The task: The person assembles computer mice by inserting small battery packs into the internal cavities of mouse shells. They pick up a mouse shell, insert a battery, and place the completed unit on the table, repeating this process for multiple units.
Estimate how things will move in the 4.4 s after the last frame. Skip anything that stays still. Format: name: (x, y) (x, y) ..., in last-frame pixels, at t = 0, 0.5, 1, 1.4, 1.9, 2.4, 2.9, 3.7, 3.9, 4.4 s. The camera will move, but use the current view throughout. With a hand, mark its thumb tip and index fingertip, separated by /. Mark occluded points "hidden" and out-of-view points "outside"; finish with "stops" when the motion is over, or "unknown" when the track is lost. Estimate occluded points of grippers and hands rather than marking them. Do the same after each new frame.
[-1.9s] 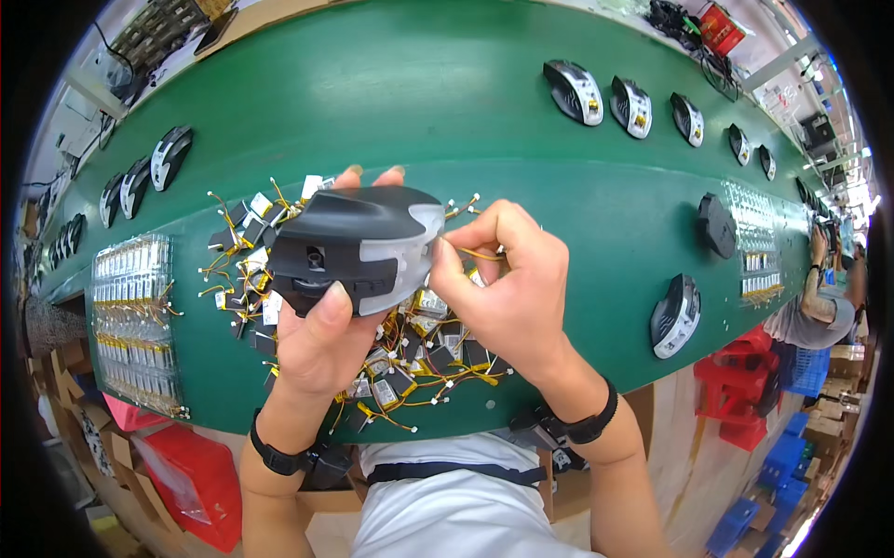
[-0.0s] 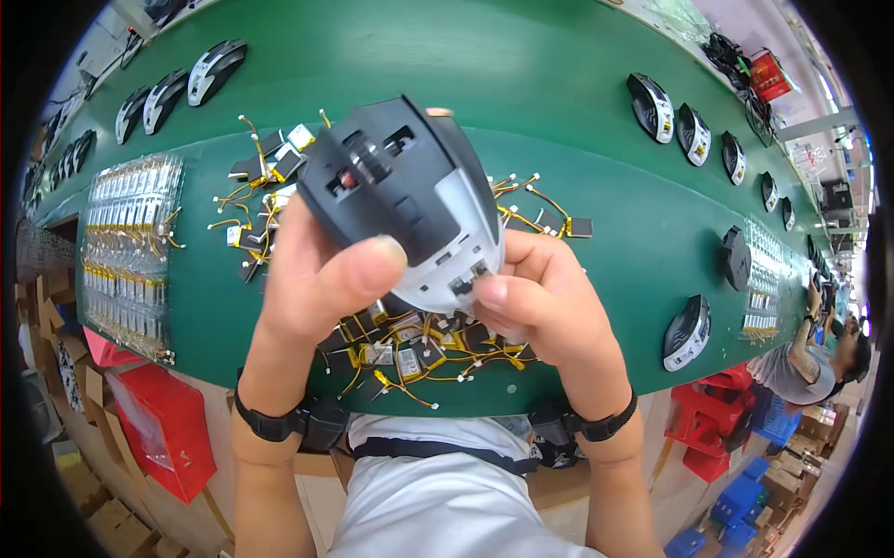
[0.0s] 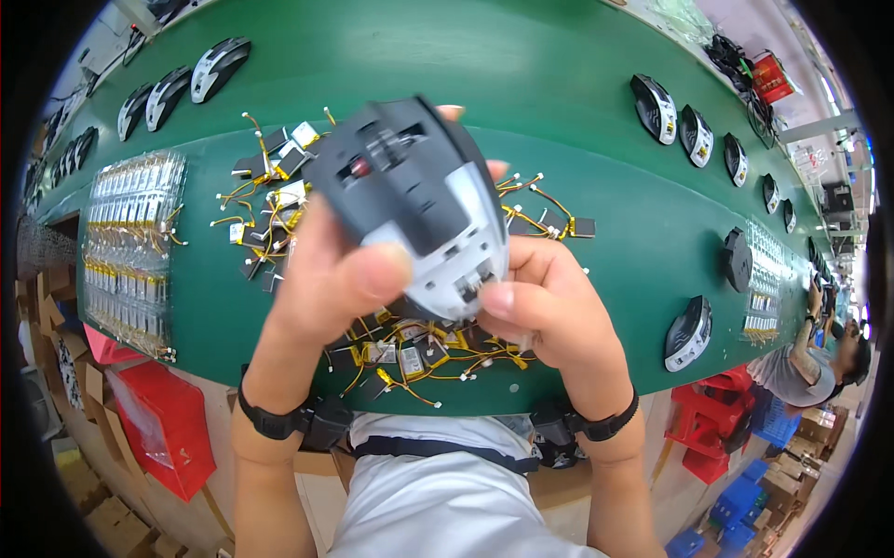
black and silver mouse shell: (412, 209) (377, 181) (402, 171) (400, 172) (407, 182) (386, 178) (400, 196) (385, 175) (385, 174) (371, 166)
small battery pack with wires: hidden (485, 225) (502, 229) (510, 231) (448, 242) (427, 259) (442, 255) hidden hidden hidden
left hand: (397, 247)/(441, 133) (335, 162)/(433, 128) (354, 240)/(436, 118) (349, 175)/(424, 125) (342, 158)/(443, 148) (313, 155)/(430, 140) (307, 168)/(376, 145) (300, 188)/(350, 150) (300, 196)/(357, 154) (304, 192)/(349, 163)
right hand: (478, 285)/(470, 293) (505, 246)/(511, 205) (492, 251)/(485, 209) (500, 257)/(529, 217) (470, 308)/(459, 258) (446, 296)/(452, 257) (399, 309)/(405, 283) (405, 286)/(438, 279) (405, 283)/(438, 273) (412, 279)/(442, 270)

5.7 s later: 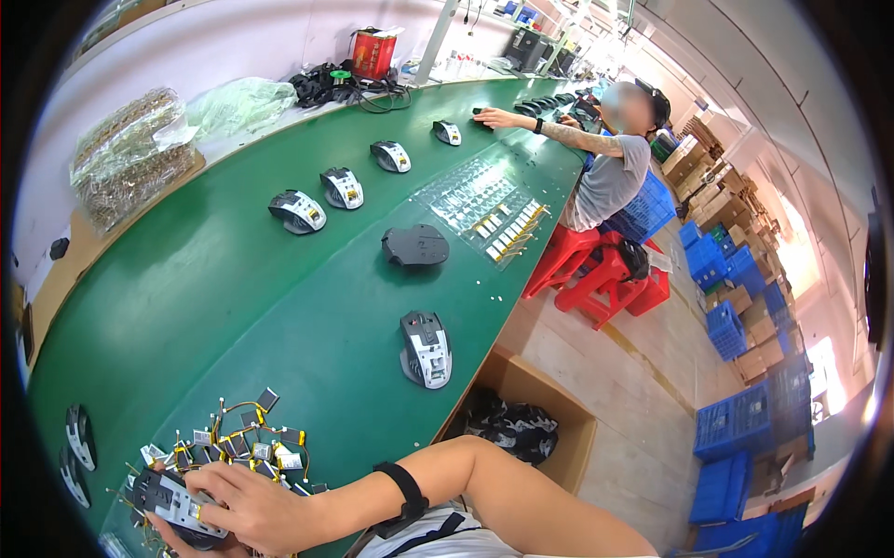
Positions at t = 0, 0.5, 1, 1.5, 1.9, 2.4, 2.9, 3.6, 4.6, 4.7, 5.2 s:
black and silver mouse shell: (176, 505) (172, 496) (127, 386) stops
black and silver mouse shell: (80, 435) (80, 435) (80, 435) (82, 421) (78, 426) (149, 523) (152, 517) (159, 539) (170, 545) (159, 551) outside
small battery pack with wires: hidden (192, 503) (135, 400) stops
left hand: (144, 512)/(157, 476) (145, 505)/(154, 465) (122, 358)/(128, 357) (94, 399)/(65, 401) (73, 391)/(69, 401) (119, 507)/(144, 473) (147, 522)/(149, 468) (139, 521)/(141, 461) (147, 519)/(158, 478) (140, 532)/(141, 477) outside/(126, 488)
right hand: (232, 533)/(215, 514) (233, 515)/(207, 507) (239, 392)/(232, 384) (213, 437)/(208, 419) (261, 402)/(252, 387) (256, 398)/(251, 387) (234, 409)/(235, 400) (232, 517)/(213, 527) (246, 536)/(226, 540) (246, 538)/(224, 539) (244, 548)/(236, 538)

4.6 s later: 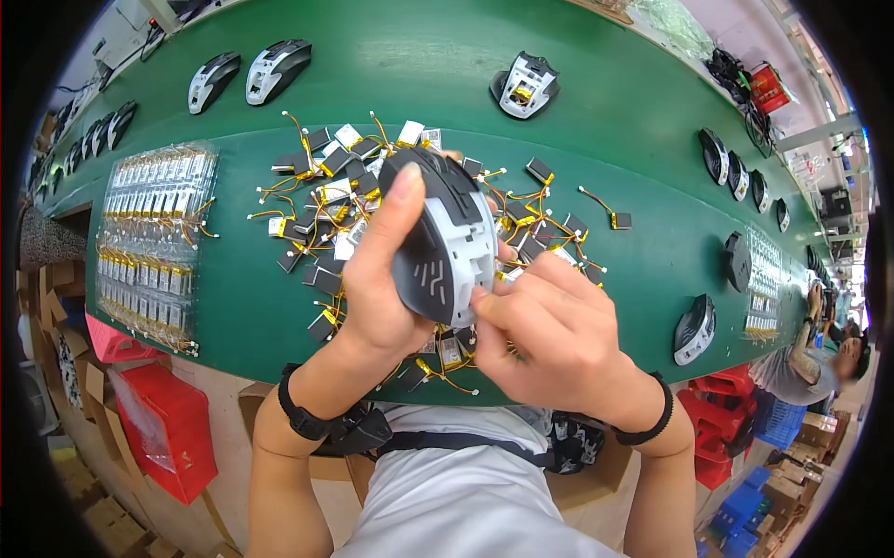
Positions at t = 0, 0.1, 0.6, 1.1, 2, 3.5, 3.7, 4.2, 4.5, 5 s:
black and silver mouse shell: (439, 237) (428, 229) (428, 252) (422, 263) (372, 218) (418, 236) (418, 241) (420, 249) (425, 264) (415, 257)
small battery pack with wires: hidden hidden hidden hidden hidden hidden (452, 302) (479, 305) hidden hidden
left hand: (382, 174)/(462, 163) (364, 173)/(453, 138) (393, 309)/(448, 121) (378, 317)/(435, 136) (304, 191)/(390, 162) (329, 183)/(419, 163) (364, 179)/(448, 163) (410, 195)/(482, 168) (458, 207)/(502, 174) (428, 184)/(483, 170)
right hand: (493, 314)/(485, 300) (501, 318)/(496, 299) (479, 324)/(470, 303) (467, 336)/(456, 286) (472, 355)/(464, 290) (448, 337)/(430, 292) (500, 332)/(479, 304) (494, 341)/(485, 304) (501, 317)/(521, 298) (519, 319)/(501, 310)

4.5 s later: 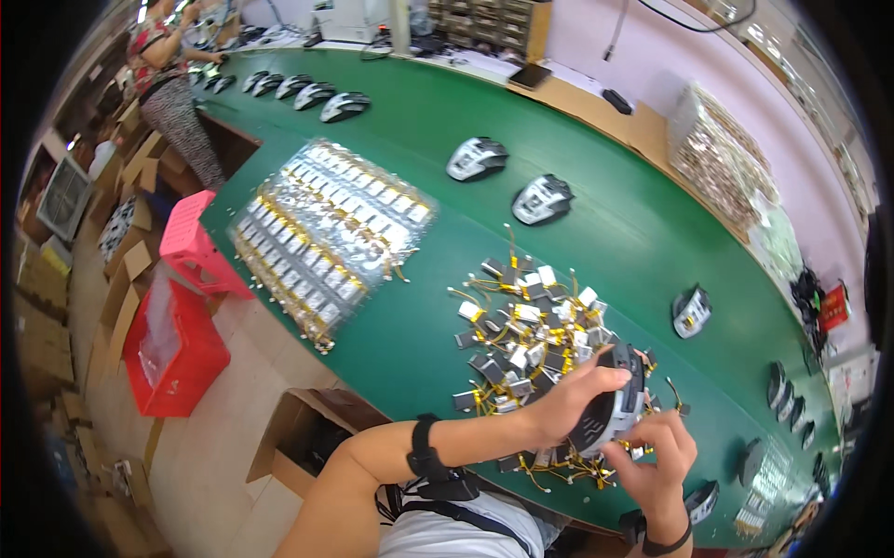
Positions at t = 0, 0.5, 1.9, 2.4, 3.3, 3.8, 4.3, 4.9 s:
black and silver mouse shell: (610, 399) (600, 390) (594, 362) (589, 369) (589, 369) (588, 368) (594, 377) (624, 321)
small battery pack with wires: hidden hidden (572, 390) (578, 406) (574, 406) (578, 403) (581, 414) (600, 337)
left hand: (622, 373)/(642, 359) (605, 348)/(631, 350) (564, 371)/(570, 280) (557, 325)/(603, 309) (566, 321)/(611, 316) (567, 322)/(607, 316) (579, 328)/(619, 328) (629, 259)/(638, 283)
right hand: (603, 445)/(626, 437) (615, 449)/(615, 439) (590, 403)/(587, 393) (593, 434)/(603, 414) (576, 451)/(587, 426) (579, 440)/(588, 417) (589, 441)/(597, 424) (678, 409)/(683, 401)

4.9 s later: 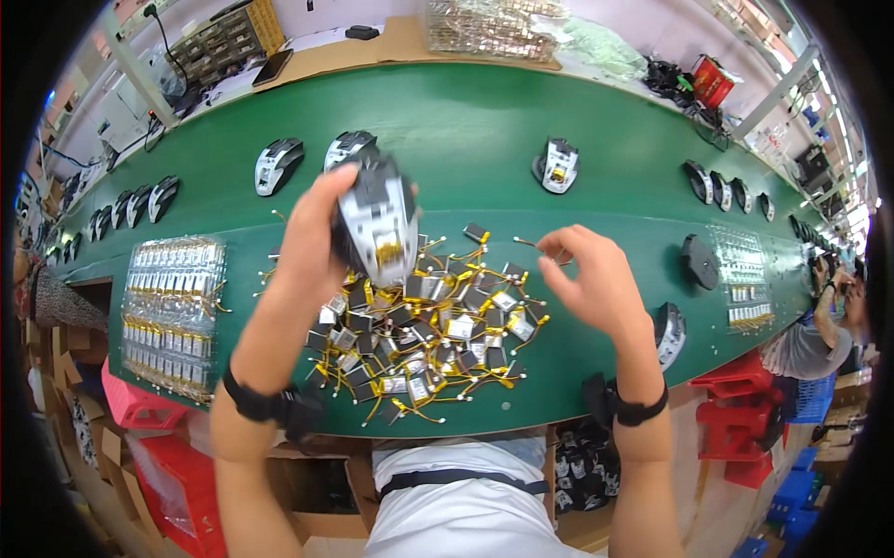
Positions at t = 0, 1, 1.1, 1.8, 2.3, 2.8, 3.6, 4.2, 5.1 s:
black and silver mouse shell: (376, 220) (441, 165) stops
black and silver mouse shell: (349, 148) (374, 154) (376, 154) (393, 241) (385, 268) (387, 274) (360, 265) (378, 266) (374, 262)
small battery pack with wires: (387, 248) (443, 177) stops
small battery pack with wires: (562, 255) (542, 254) (543, 255) (541, 300) hidden hidden hidden (452, 274) (403, 298)
left hand: (350, 162)/(390, 174) (385, 172)/(346, 148) (386, 172)/(348, 148) (389, 240)/(410, 204) (351, 225)/(404, 199) (364, 232)/(415, 218) (318, 231)/(392, 208) (337, 231)/(403, 211) (339, 233)/(401, 222)
right hand: (545, 263)/(547, 252) (521, 233)/(517, 231) (521, 233)/(516, 232) (488, 297)/(494, 291) (448, 319)/(446, 307) (452, 327)/(436, 314) (439, 346)/(426, 313) (465, 280)/(481, 245) (437, 325)/(420, 296)

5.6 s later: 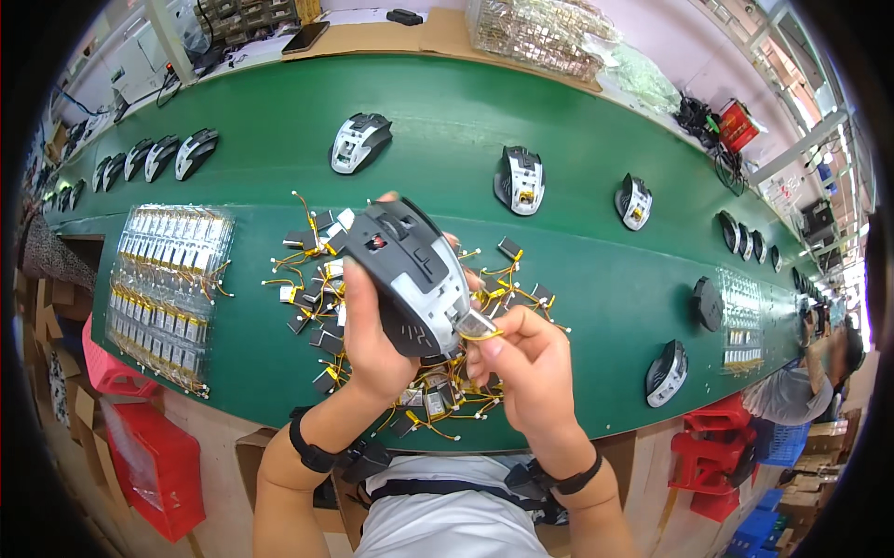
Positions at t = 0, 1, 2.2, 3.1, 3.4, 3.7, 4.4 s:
black and silver mouse shell: (408, 278) (442, 297) (455, 298) (441, 295) (446, 297) (436, 294) (448, 304)
small battery pack with wires: (476, 326) (461, 375) (472, 338) (460, 325) (466, 330) (457, 324) (463, 339)
left hand: (332, 256)/(399, 198) (366, 249)/(461, 214) (400, 245)/(477, 247) (396, 249)/(464, 251) (399, 248)/(469, 253) (391, 250)/(461, 253) (405, 251)/(471, 260)
right hand: (485, 340)/(489, 333) (472, 394)/(473, 397) (484, 356)/(502, 343) (467, 367)/(473, 342) (468, 355)/(480, 341) (470, 369)/(465, 345) (478, 373)/(473, 354)

